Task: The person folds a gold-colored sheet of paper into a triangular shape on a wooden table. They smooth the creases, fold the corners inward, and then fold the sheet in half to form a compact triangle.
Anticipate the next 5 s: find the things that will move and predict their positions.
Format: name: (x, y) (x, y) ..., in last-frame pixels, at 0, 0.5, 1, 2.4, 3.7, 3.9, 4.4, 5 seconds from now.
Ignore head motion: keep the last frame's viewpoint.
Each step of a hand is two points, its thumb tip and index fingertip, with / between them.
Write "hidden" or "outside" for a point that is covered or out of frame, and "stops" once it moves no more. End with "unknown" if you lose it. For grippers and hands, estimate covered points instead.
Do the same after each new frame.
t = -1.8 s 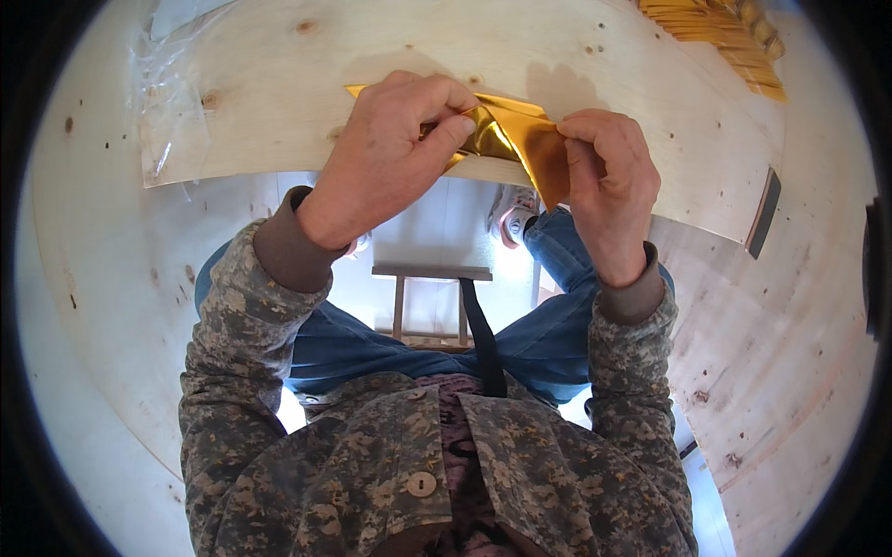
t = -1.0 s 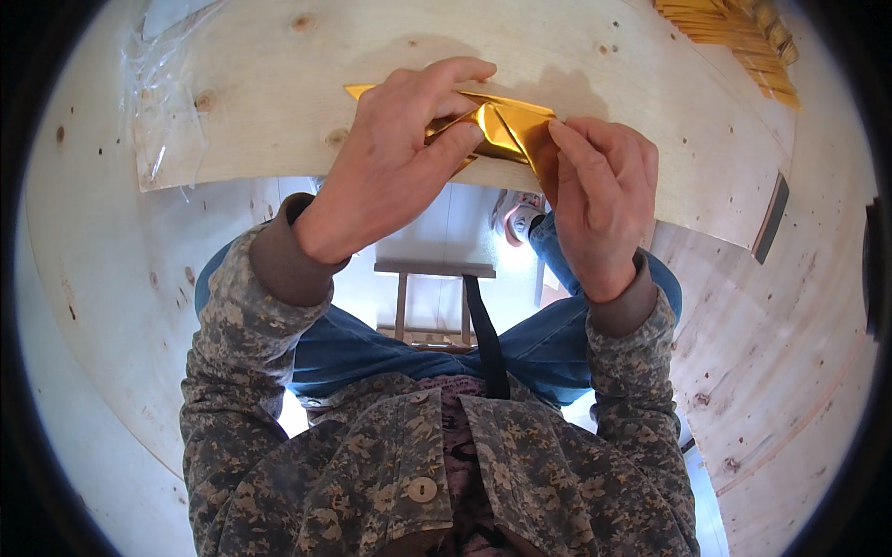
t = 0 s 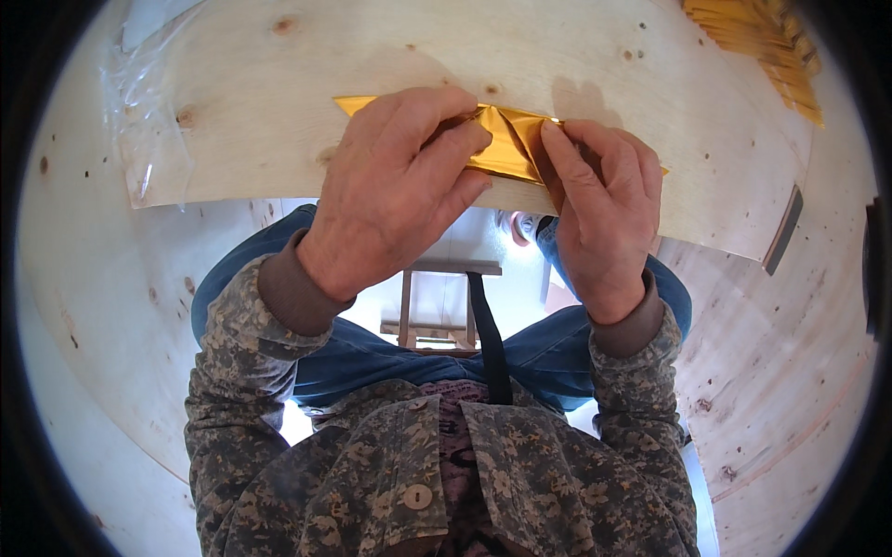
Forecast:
left hand: (464, 175)/(476, 134) (459, 175)/(507, 136) (460, 176)/(508, 139) (452, 178)/(500, 139) (507, 227)/(506, 146) stops
right hand: (559, 169)/(550, 129) (557, 178)/(547, 131) (568, 181)/(568, 144) (554, 189)/(555, 138) stops

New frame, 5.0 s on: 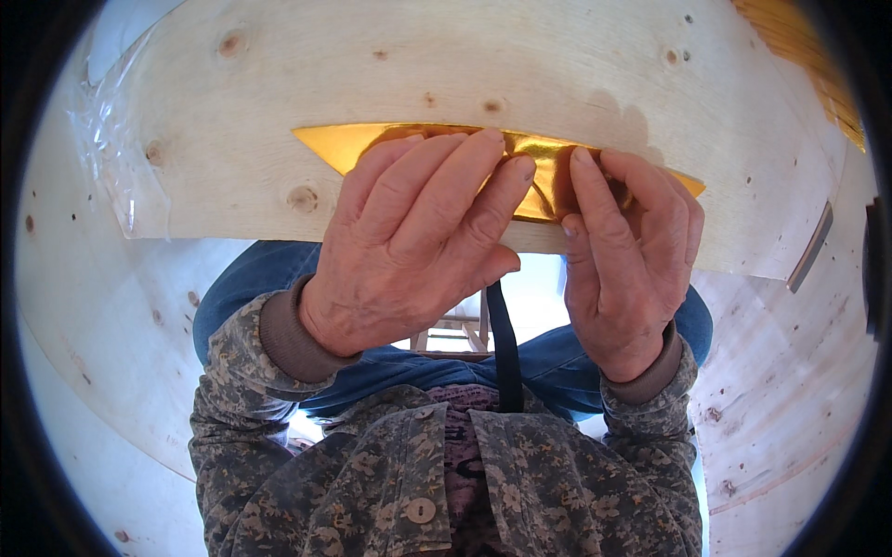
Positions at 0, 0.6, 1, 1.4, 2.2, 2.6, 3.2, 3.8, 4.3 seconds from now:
gold foil paper sheet: (513, 173) (514, 173) (513, 173) (513, 171) (523, 146) (509, 141) (517, 123) (530, 115) (547, 125)
right hand: (573, 222)/(573, 161) (572, 219)/(575, 158) (572, 219)/(572, 158) (574, 217)/(576, 158) (510, 228)/(545, 124) (524, 200)/(543, 112) (551, 190)/(554, 103) (553, 185)/(554, 102) (559, 251)/(586, 226)

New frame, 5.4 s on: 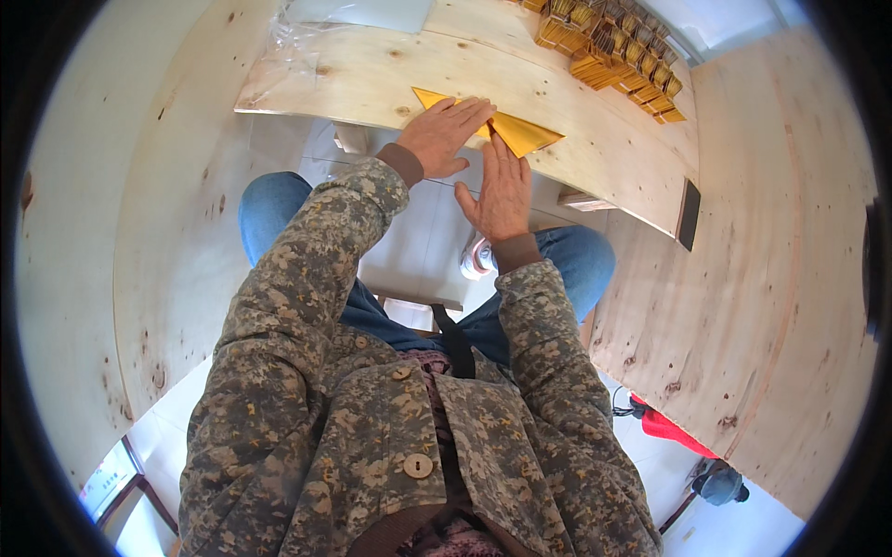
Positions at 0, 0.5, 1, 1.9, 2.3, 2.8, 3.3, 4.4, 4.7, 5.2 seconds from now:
gold foil paper sheet: (492, 125) (491, 126) (468, 101) (478, 118) stops
left hand: (463, 159)/(492, 106) (463, 160)/(491, 107) (482, 157)/(464, 91) (463, 100)/(466, 90) (449, 140)/(469, 121) (449, 158)/(472, 127) (457, 155)/(467, 130) (455, 146)/(460, 140) stops
right hand: (461, 185)/(488, 141) (501, 195)/(533, 159) (505, 138)/(518, 109) (496, 94)/(501, 74) (492, 95)/(489, 80) (486, 104)/(478, 87) (478, 129)/(477, 95) (479, 129)/(475, 95) (479, 137)/(478, 94) (485, 130)/(483, 93)

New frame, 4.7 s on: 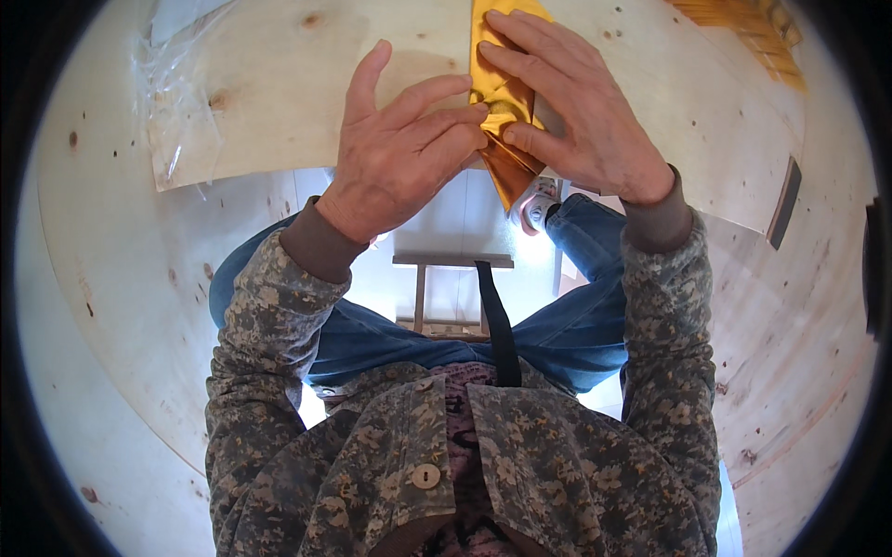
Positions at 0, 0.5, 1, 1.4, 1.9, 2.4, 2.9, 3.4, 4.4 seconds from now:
gold foil paper sheet: (505, 106) (504, 96) (509, 81) (512, 72) (514, 60) stops
left hand: (471, 147)/(472, 139) (467, 139)/(481, 134) (465, 136)/(476, 131) (475, 127)/(471, 121) (473, 119)/(477, 96) (475, 129)/(496, 91) (472, 122)/(495, 86) (472, 122)/(495, 78) (470, 118)/(494, 77)
right hand: (506, 124)/(491, 50) (515, 110)/(499, 45) (522, 162)/(522, 136) (523, 138)/(525, 101) (533, 111)/(520, 52) (531, 119)/(519, 67) stops

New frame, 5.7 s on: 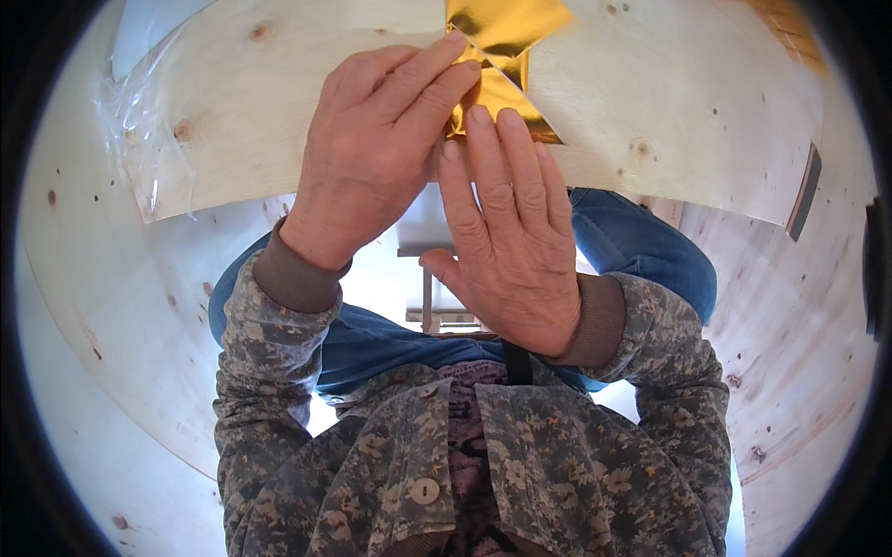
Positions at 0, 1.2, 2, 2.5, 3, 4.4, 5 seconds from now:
right hand: (437, 256)/(443, 147) (452, 247)/(465, 141) (459, 243)/(466, 145) (472, 242)/(462, 144) (467, 237)/(460, 145) (450, 236)/(459, 133) (446, 234)/(451, 134)

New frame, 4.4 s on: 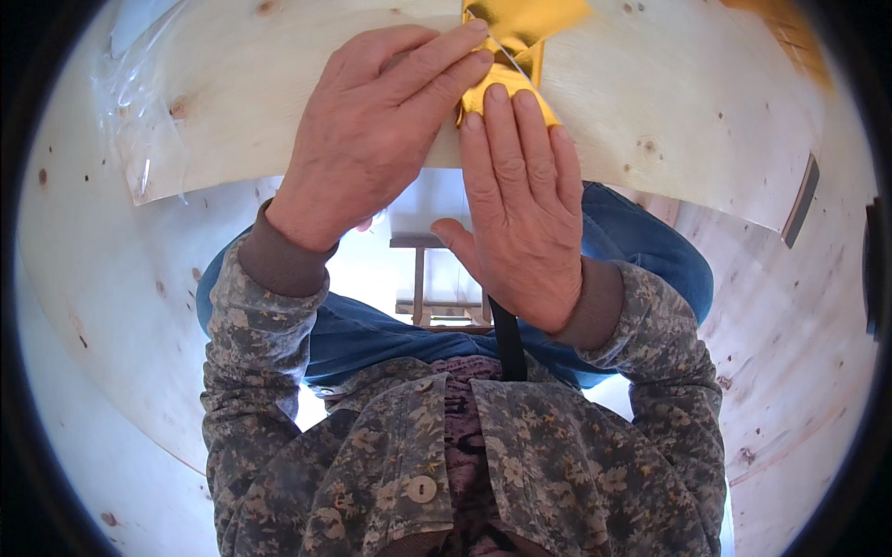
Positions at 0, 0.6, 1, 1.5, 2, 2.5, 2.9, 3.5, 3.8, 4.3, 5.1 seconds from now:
left hand: (436, 100)/(479, 58) (433, 88)/(479, 53) (434, 94)/(480, 56) (442, 106)/(476, 63) (445, 106)/(479, 63) (442, 105)/(474, 63) (447, 101)/(474, 57) (438, 90)/(476, 50) (438, 95)/(477, 51) (441, 91)/(478, 50) (460, 126)/(481, 63)

